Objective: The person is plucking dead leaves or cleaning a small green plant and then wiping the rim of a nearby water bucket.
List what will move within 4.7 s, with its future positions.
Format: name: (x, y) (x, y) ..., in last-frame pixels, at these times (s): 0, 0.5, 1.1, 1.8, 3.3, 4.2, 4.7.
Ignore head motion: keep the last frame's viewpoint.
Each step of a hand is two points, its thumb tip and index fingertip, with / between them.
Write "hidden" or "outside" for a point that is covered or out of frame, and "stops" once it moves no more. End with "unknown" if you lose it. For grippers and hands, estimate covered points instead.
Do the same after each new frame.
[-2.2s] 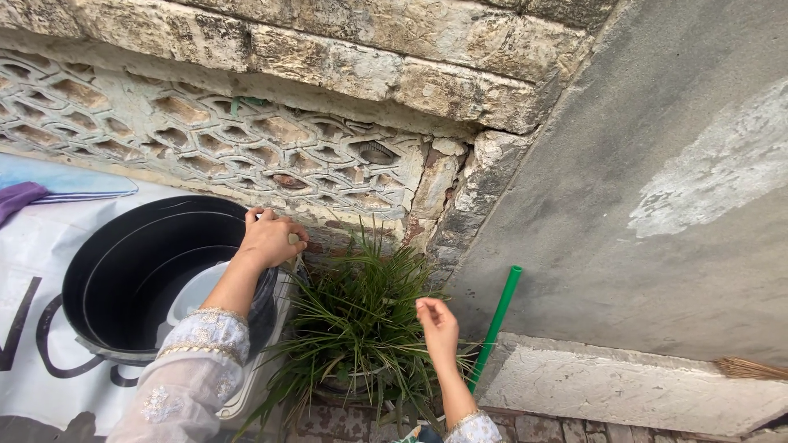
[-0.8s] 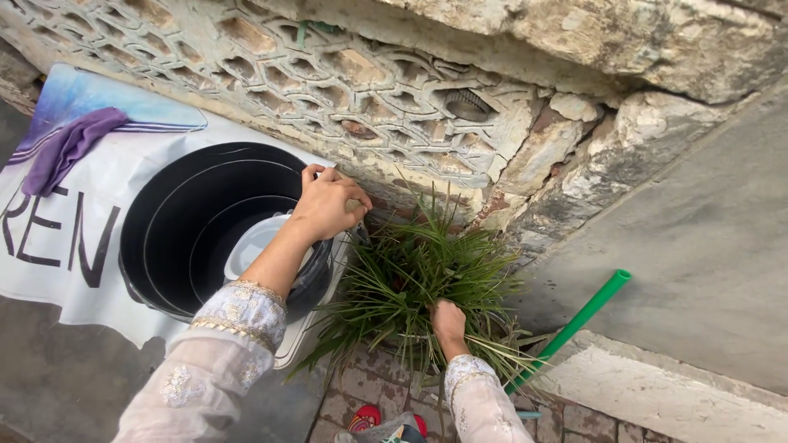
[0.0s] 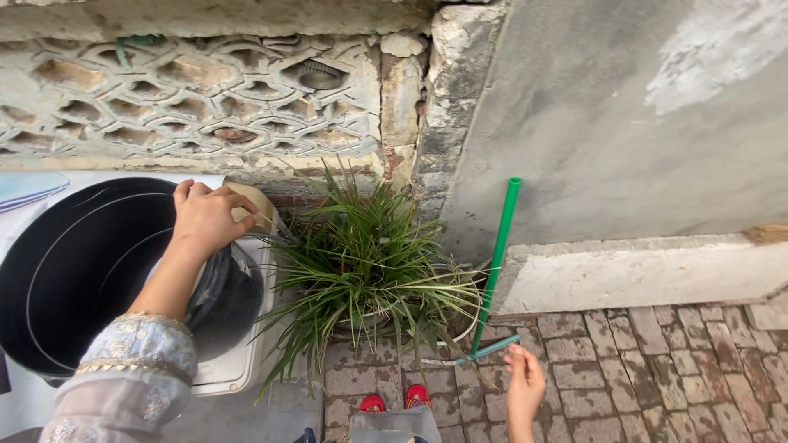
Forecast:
long pale dry leaf blades: (437, 290) (437, 290) (437, 290) (437, 290) (437, 284) (435, 277) (435, 270)
left hand: (253, 219)/(250, 213) (248, 217)/(246, 212) (244, 220)/(238, 191) (265, 241)/(214, 200) (268, 243)/(226, 199) (267, 236)/(227, 194) (266, 237)/(227, 193)
right hand: (520, 351)/(513, 345) (548, 375)/(539, 366) (502, 328)/(497, 321) (412, 303)/(412, 300) (395, 285)/(401, 285) (389, 279)/(401, 270) (397, 276)/(413, 273)

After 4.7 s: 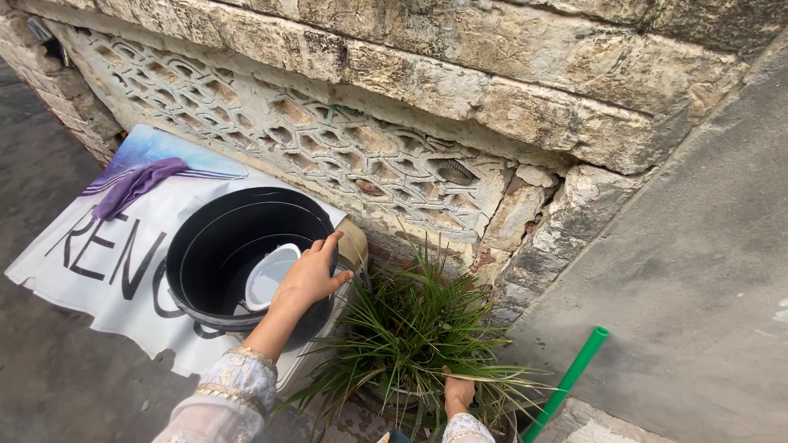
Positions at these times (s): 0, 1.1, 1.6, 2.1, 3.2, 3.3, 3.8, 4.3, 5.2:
long pale dry leaf blades: (485, 380) (484, 391) (492, 385) (473, 405) (473, 405) (473, 405) (475, 398) (471, 399) (466, 400)
left hand: (351, 277)/(339, 230) (341, 281)/(330, 233) (336, 283)/(326, 235) (338, 283)/(329, 236) (339, 287)/(330, 243) (339, 286)/(331, 243) (340, 282)/(331, 240) stops
right hand: (445, 366)/(462, 370) (468, 376)/(471, 375) (502, 382)/(503, 376) (563, 395)/(566, 388) (434, 415)/(437, 413) (432, 406)/(434, 405) (444, 378)/(437, 387) (470, 353)/(460, 361) (392, 370)/(384, 372)

